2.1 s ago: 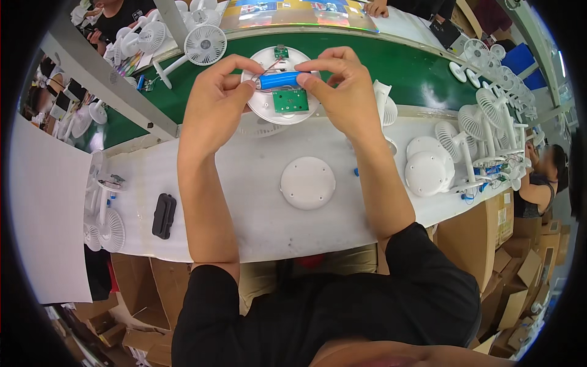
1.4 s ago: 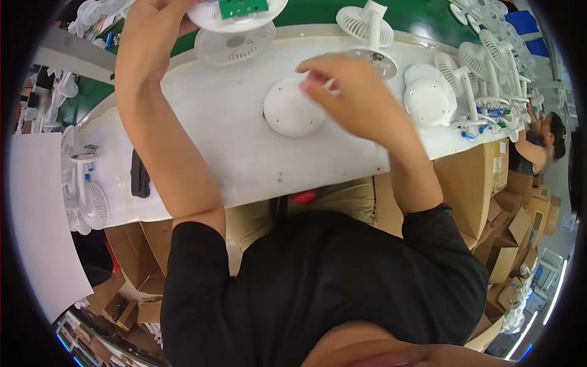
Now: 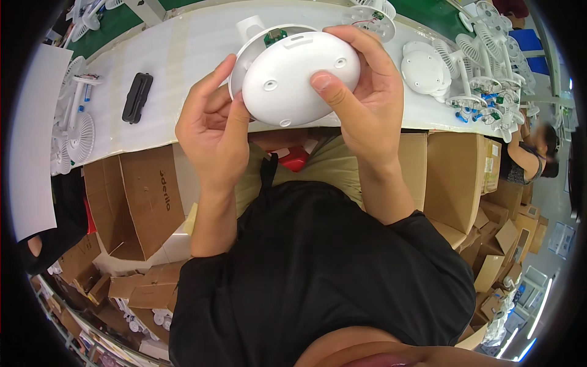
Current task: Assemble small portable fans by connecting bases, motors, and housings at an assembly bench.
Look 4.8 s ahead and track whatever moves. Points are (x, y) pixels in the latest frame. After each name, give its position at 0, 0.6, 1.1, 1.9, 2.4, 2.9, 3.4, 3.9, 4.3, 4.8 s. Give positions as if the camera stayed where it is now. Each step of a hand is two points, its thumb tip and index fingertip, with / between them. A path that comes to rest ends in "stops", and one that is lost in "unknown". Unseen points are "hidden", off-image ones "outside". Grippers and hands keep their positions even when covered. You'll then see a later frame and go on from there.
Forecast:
white portable fan: (271, 53) (264, 27) (268, 48) (324, 194) (405, 258) (509, 199) (490, 302) (416, 330) (392, 352) (426, 114)
round white base cover: (301, 78) (281, 63) (278, 75) (267, 170) (357, 272) (477, 239) (452, 329) (359, 363) outside (312, 201)
left hand: (242, 98)/(230, 61) (253, 119)/(234, 79) (264, 131)/(243, 94) (174, 98)/(212, 88) (272, 226)/(302, 165) (328, 141)/(377, 132) (345, 273)/(379, 221) (201, 245)/(286, 201) (197, 230)/(290, 199) (167, 98)/(200, 93)
right hand: (317, 79)/(330, 29) (298, 91)/(311, 35) (291, 116)/(290, 58) (279, 168)/(290, 127) (302, 189)/(278, 118) (362, 183)/(318, 84) (362, 247)/(336, 130) (295, 266)/(264, 130) (299, 271)/(309, 172) (264, 160)/(243, 112)

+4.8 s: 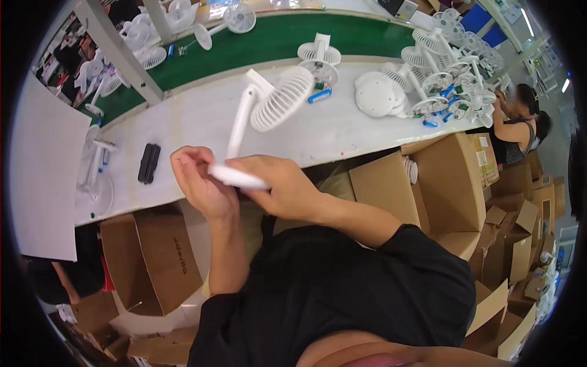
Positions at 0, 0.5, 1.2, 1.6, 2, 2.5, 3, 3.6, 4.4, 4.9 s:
white portable fan: (255, 124) (309, 8) (297, 8) (297, 8) (297, 8) (297, 8) (297, 8) (297, 8) (297, 8) hidden
round white base cover: (238, 180) (302, 17) (295, 12) (295, 12) (295, 12) (295, 12) (295, 12) (295, 12) (295, 12) hidden
white portable fan: (319, 61) (319, 61) (319, 61) (319, 61) (319, 61) (319, 61) (319, 61) (291, 98) (297, 121) (291, 110)
blue cylindrical battery: (319, 95) (319, 95) (319, 95) (319, 95) (319, 95) (319, 95) (319, 95) (302, 153) (322, 153) (338, 129)
white portable fan: (225, 26) (225, 26) (225, 26) (225, 26) (262, 33) (185, 41) (215, 43) stops
left hand: (180, 159)/(200, 155) (242, 155)/(242, 155) (243, 159)/(241, 158) (241, 162)/(241, 162) (260, 173)/(259, 172) (255, 153)/(254, 153) (241, 128)/(241, 129) (286, 101)/(274, 90) (272, 129)/(275, 117) (271, 124)/(270, 114)
right hand: (250, 199)/(229, 166) (307, 22)/(303, 10) (295, 71)/(283, 68) (251, 109)/(242, 105) (245, 40)/(254, 33) (166, 62)/(172, 60) (336, 53)/(333, 42) (307, 98)/(302, 86) (297, 105)/(286, 89) (336, 142)/(338, 125)

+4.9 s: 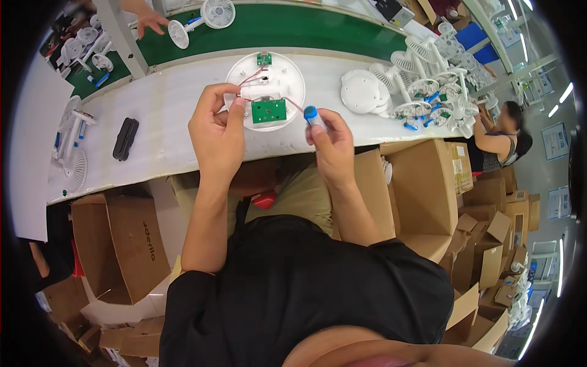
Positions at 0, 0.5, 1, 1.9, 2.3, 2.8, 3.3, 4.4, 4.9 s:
white portable fan: (265, 91) (277, 101) (279, 100) (279, 61) (250, 105) (249, 99) (256, 101) (240, 56) (260, 110)
blue cylindrical battery: (315, 120) (335, 88) (284, 98) (272, 63) (250, 104) (246, 101) hidden hidden hidden
round white base cover: (360, 91) (360, 91) (360, 91) (360, 91) (366, 111) (410, 89) (280, 99) (253, 84) (279, 121)
left hand: (239, 104)/(240, 91) (252, 115)/(253, 102) (252, 114)/(254, 98) (250, 65)/(255, 54) (226, 115)/(222, 92) (223, 114)/(212, 86) (242, 143)/(227, 112) (219, 128)/(198, 79) (257, 158)/(254, 132)
right hand: (310, 133)/(315, 115) (314, 101)/(316, 82) (303, 107)/(298, 91) (375, 82)/(385, 72) (355, 110)/(355, 88) (350, 128)/(359, 95) (306, 110)/(308, 85) (272, 101)/(264, 38) (411, 118)/(417, 63)

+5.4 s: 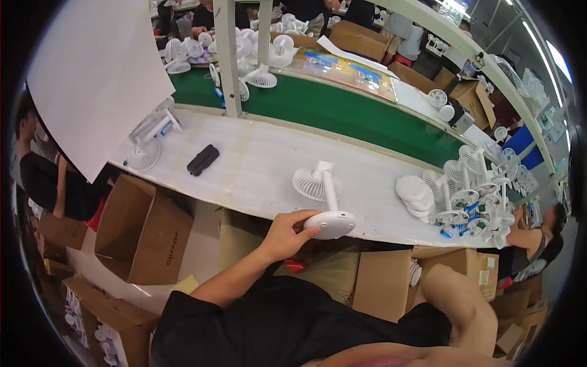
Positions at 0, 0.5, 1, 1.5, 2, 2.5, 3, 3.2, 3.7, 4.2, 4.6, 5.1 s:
white portable fan: (324, 195) (322, 170) (344, 63) (363, 60) (362, 58) (368, 58) (376, 56) (374, 59) (378, 59) (369, 50) (372, 56) (383, 97)
round white base cover: (329, 226) (322, 187) (314, 74) (334, 62) (339, 62) (336, 61) (338, 51) (339, 59) (344, 61) (344, 55) (346, 60) (368, 103)
left hand: (318, 230)/(324, 215) (307, 181)/(313, 169) (290, 42)/(306, 58) (318, 25)/(335, 28) (322, 25)/(341, 39) (309, 17)/(336, 32) (308, 10)/(338, 27) (310, 16)/(338, 36) (321, 20)/(353, 38) (315, 25)/(346, 35) (322, 26)/(347, 43) (266, 23)/(265, 22)

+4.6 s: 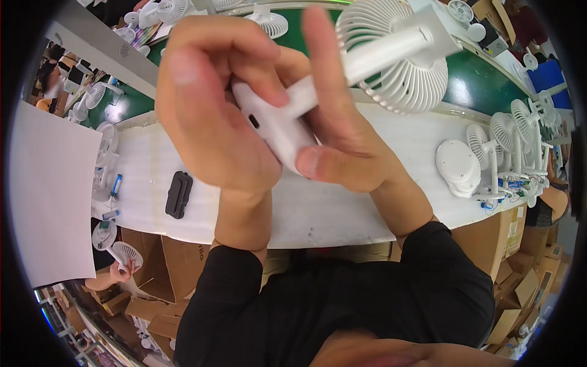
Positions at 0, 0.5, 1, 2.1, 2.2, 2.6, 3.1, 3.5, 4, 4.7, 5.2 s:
white portable fan: (347, 73) (380, 41) (429, 51) stops
round white base cover: (268, 130) (358, 55) (427, 59) stops
white portable fan: (266, 24) (266, 24) (181, 75) (297, 69) (301, 68) (304, 68) (315, 74) (279, 51) (265, 49) (268, 55) (269, 54)
blue cylindrical battery: hidden (226, 91) (226, 91) (303, 135) (307, 132) (318, 131) (337, 125) (320, 78) (346, 53) (319, 14) (298, 38)
left hand: (156, 63)/(259, 45) (121, 66)/(121, 62) (110, 88)/(109, 83) (279, 64)/(282, 60) (278, 62)/(281, 55) (284, 65)/(285, 43) (295, 64)/(304, 41) (249, 43)/(255, 33) (243, 44)/(248, 35) (262, 48)/(268, 37) (267, 46)/(274, 32)
right hand: (288, 156)/(274, 14) (365, 67)/(361, 39) (251, 67)/(254, 47) (316, 56)/(312, 34) (307, 56)/(301, 46) (308, 50)/(303, 44) (316, 46)/(305, 37) (337, 60)/(332, 45) (343, 63)/(335, 46) (321, 39)/(319, 24) (326, 45)/(322, 32)

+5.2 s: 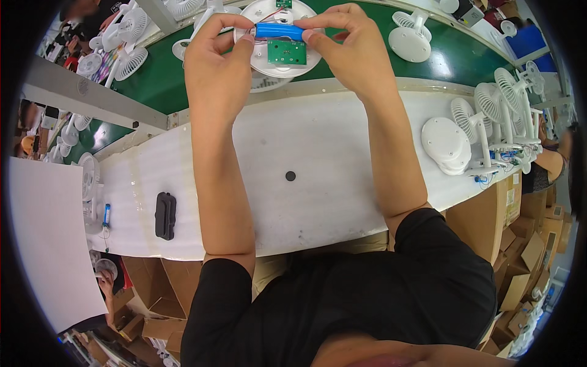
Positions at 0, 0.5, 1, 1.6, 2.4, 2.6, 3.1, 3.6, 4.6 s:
white portable fan: (277, 44) (279, 42) (283, 18) (265, 132) (258, 212) (270, 211) (298, 230) (292, 239) (334, 287)
blue cylindrical battery: (279, 32) (278, 27) (280, 3) (255, 131) hidden hidden hidden hidden hidden
round white base cover: (443, 140) (443, 140) (443, 140) (433, 124) (293, 267) (294, 262) (307, 240) (303, 251) (293, 299)
left hand: (247, 44)/(253, 28) (239, 38)/(240, 21) (223, 28)/(221, 7) (224, 159)/(219, 143) (249, 250)/(225, 225) (253, 257)/(229, 229) (281, 262)/(259, 232) (287, 271)/(274, 248) (247, 318)/(284, 286)
right hand: (310, 36)/(304, 23) (311, 40)/(294, 23) (340, 30)/(316, 9) (426, 112)/(431, 99) (319, 252)/(326, 216) (313, 258)/(317, 224) (319, 256)/(328, 223) (309, 270)/(302, 244) (315, 315)/(288, 258)

